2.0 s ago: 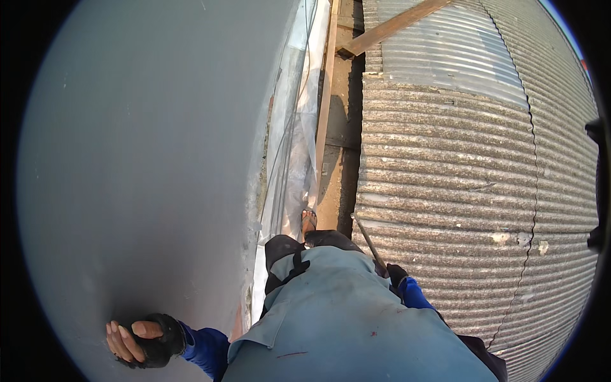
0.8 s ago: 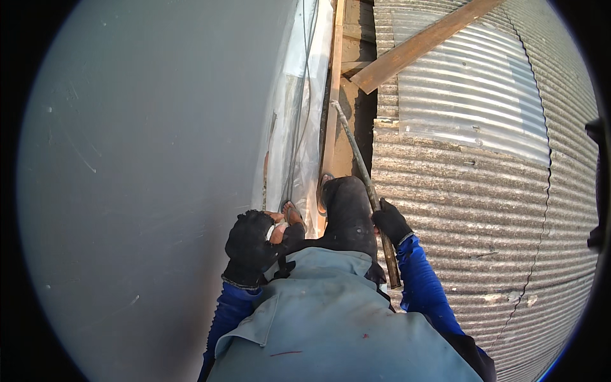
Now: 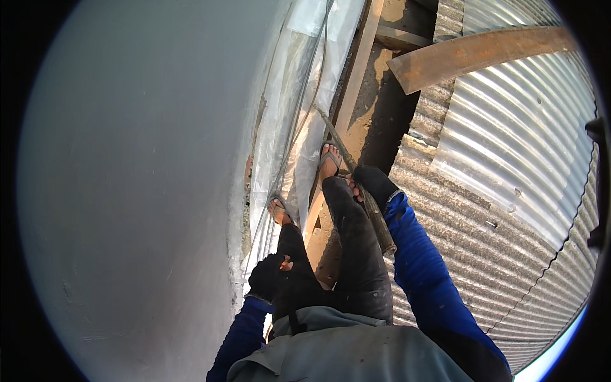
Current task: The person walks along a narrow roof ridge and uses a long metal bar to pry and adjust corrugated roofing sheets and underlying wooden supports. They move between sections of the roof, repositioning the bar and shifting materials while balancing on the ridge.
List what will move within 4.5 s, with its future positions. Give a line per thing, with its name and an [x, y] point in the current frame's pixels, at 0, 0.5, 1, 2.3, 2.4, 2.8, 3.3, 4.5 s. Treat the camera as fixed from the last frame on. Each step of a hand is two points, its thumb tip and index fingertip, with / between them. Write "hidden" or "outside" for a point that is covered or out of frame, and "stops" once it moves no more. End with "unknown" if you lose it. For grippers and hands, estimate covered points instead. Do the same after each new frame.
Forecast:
long metal bending bar: [354, 172] [344, 171] [303, 177] [283, 178] [282, 178] [290, 180] [347, 175] [379, 210]
long bent steel rebar: [311, 110] [311, 110] [311, 110] [311, 103] [311, 103] [312, 100] [315, 105] [356, 106]
left hand: [290, 265]/[287, 259] [293, 248]/[289, 240] [302, 232]/[301, 234] [269, 242]/[263, 233] [266, 241]/[261, 230] [283, 224]/[284, 221] [291, 176]/[282, 172] [311, 181]/[305, 179]
right hand: [351, 173]/[352, 181] [336, 164]/[336, 174] [293, 185]/[294, 184] [271, 196]/[285, 189] [269, 194]/[283, 188] [280, 181]/[285, 176] [347, 196]/[351, 197] [389, 301]/[392, 284]

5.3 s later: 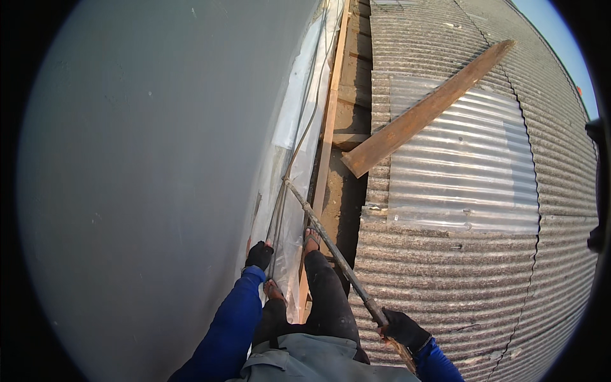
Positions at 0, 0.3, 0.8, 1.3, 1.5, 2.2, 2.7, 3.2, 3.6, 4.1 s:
long metal bending bar: [348, 272] [372, 260] [402, 200] [368, 196] [364, 188] [391, 170] [398, 120] [408, 97] [396, 101] [401, 108]
long bent steel rebar: [288, 172] [287, 166] [280, 151] [292, 148] [292, 135] [304, 127] [312, 137] [315, 140] [306, 142] [319, 149]
left hand: [269, 243]/[266, 251] [270, 244]/[263, 250] [262, 240]/[256, 245] [267, 240]/[259, 247] [265, 239]/[255, 244] [277, 195]/[274, 205] [284, 209]/[280, 215] [285, 206]/[286, 218] [272, 211]/[276, 225] [291, 220]/[289, 232]
right hand: [376, 331]/[378, 326] [394, 309]/[396, 302] [428, 270]/[433, 256] [398, 252]/[400, 246] [404, 249]/[404, 242] [423, 216]/[429, 208] [454, 130]/[447, 120] [455, 92]/[441, 82] [443, 88]/[444, 98] [453, 88]/[457, 93]

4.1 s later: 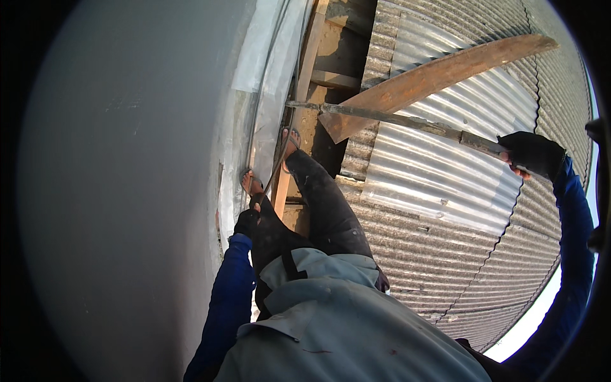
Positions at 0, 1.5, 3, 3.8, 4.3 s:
long metal bending bar: [422, 125] [387, 141] [386, 180] [351, 200] [356, 183]
long bent steel rebar: [292, 110] [281, 126] [287, 143] [268, 147] [268, 150]
right hand: [504, 154]/[503, 157] [458, 170]/[466, 157] [459, 216]/[461, 220] [404, 248]/[406, 233] [416, 219]/[423, 206]

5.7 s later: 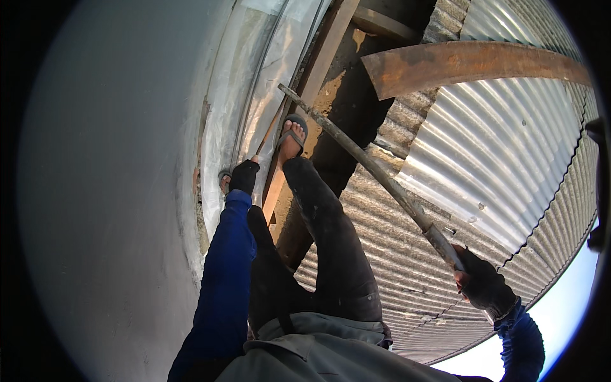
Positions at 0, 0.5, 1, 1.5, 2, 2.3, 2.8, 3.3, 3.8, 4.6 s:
long metal bending bar: [401, 196] [361, 196] [364, 183] [371, 185] [352, 202] [338, 204] [305, 200] [338, 199] [342, 207] [311, 209]
long bent steel rebar: [287, 94] [278, 92] [281, 94] [283, 108] [274, 107] [271, 105] [262, 100] [274, 105] [271, 124] [264, 121]
left hand: [258, 160]/[256, 166] [252, 152]/[252, 160] [251, 159]/[253, 166] [254, 172]/[254, 181] [246, 170]/[248, 178] [244, 167]/[245, 175] [240, 164]/[241, 169] [248, 170]/[248, 179] [249, 174]/[250, 184] [243, 170]/[243, 176]
right hand: [454, 275]/[455, 249] [402, 276]/[407, 248] [405, 257]/[410, 232] [427, 262]/[432, 240] [397, 289]/[404, 262] [378, 291]/[383, 264] [330, 278]/[338, 251] [374, 279]/[379, 255] [385, 282]/[389, 258] [347, 290]/[351, 261]

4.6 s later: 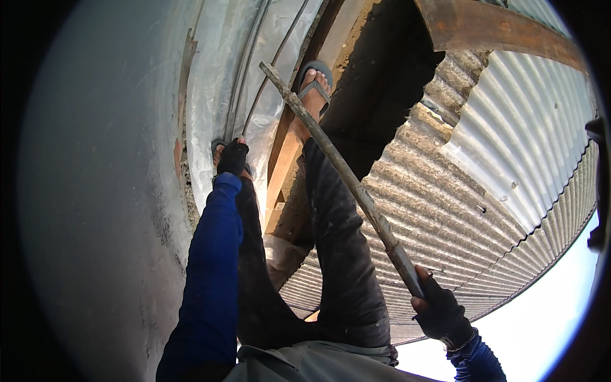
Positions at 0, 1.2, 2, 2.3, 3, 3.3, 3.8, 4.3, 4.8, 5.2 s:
long metal bending bar: [358, 191] [357, 188] [449, 74] [452, 57] [453, 55] [452, 55] [427, 62] [443, 53] [400, 141] [378, 172]
long bent steel rebar: [269, 73] [270, 68] outside outside outside [272, 0] [270, 0] [274, 3] [284, 51] [272, 70]
left hand: [242, 137]/[243, 145] [247, 149]/[241, 152] [228, 151]/[221, 148] [217, 150]/[212, 150] [220, 143]/[214, 145] [229, 111]/[228, 115] [231, 102]/[229, 111] [238, 119]/[232, 121] [256, 141]/[254, 139] [250, 149]/[249, 146]
right hand: [414, 303]/[423, 265] [405, 303]/[418, 260] [510, 176]/[490, 144] [523, 153]/[500, 121] [518, 140]/[501, 112] [525, 139]/[502, 113] [484, 145]/[475, 116] [505, 159]/[499, 104] [470, 253]/[470, 204] [432, 272]/[436, 232]

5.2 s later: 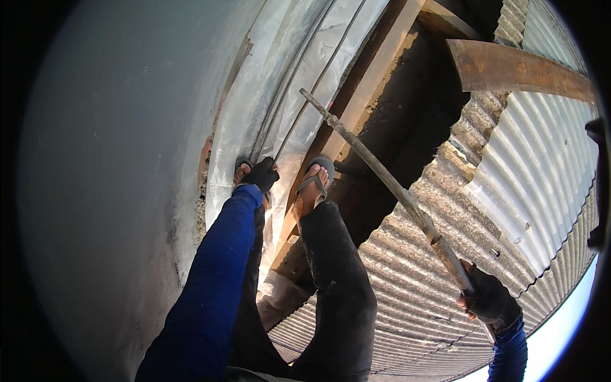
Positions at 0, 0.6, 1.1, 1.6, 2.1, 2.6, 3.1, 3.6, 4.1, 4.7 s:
long metal bending bar: [409, 203] [394, 215] [349, 210] [381, 209] [369, 239] [367, 240] [348, 248] [317, 256] [284, 257] [315, 244]
long bent steel rebar: [309, 97] [312, 99] [296, 96] [306, 100] [286, 133] [284, 140] [277, 139] [269, 134] [267, 133] [292, 106]
left hand: [275, 173]/[274, 170] [275, 167]/[275, 172] [266, 160]/[263, 164] [273, 180]/[268, 178] [259, 197]/[255, 193] [256, 198]/[253, 198] [253, 192]/[251, 198] [245, 185]/[245, 192] [244, 184]/[244, 189] [251, 194]/[245, 194]
right hand: [459, 304]/[462, 264] [434, 306]/[438, 282] [377, 313]/[391, 279] [414, 316]/[426, 276] [425, 324]/[427, 290] [421, 323]/[423, 294] [377, 330]/[388, 306] [341, 337]/[351, 316] [294, 333]/[306, 312] [325, 333]/[337, 307]

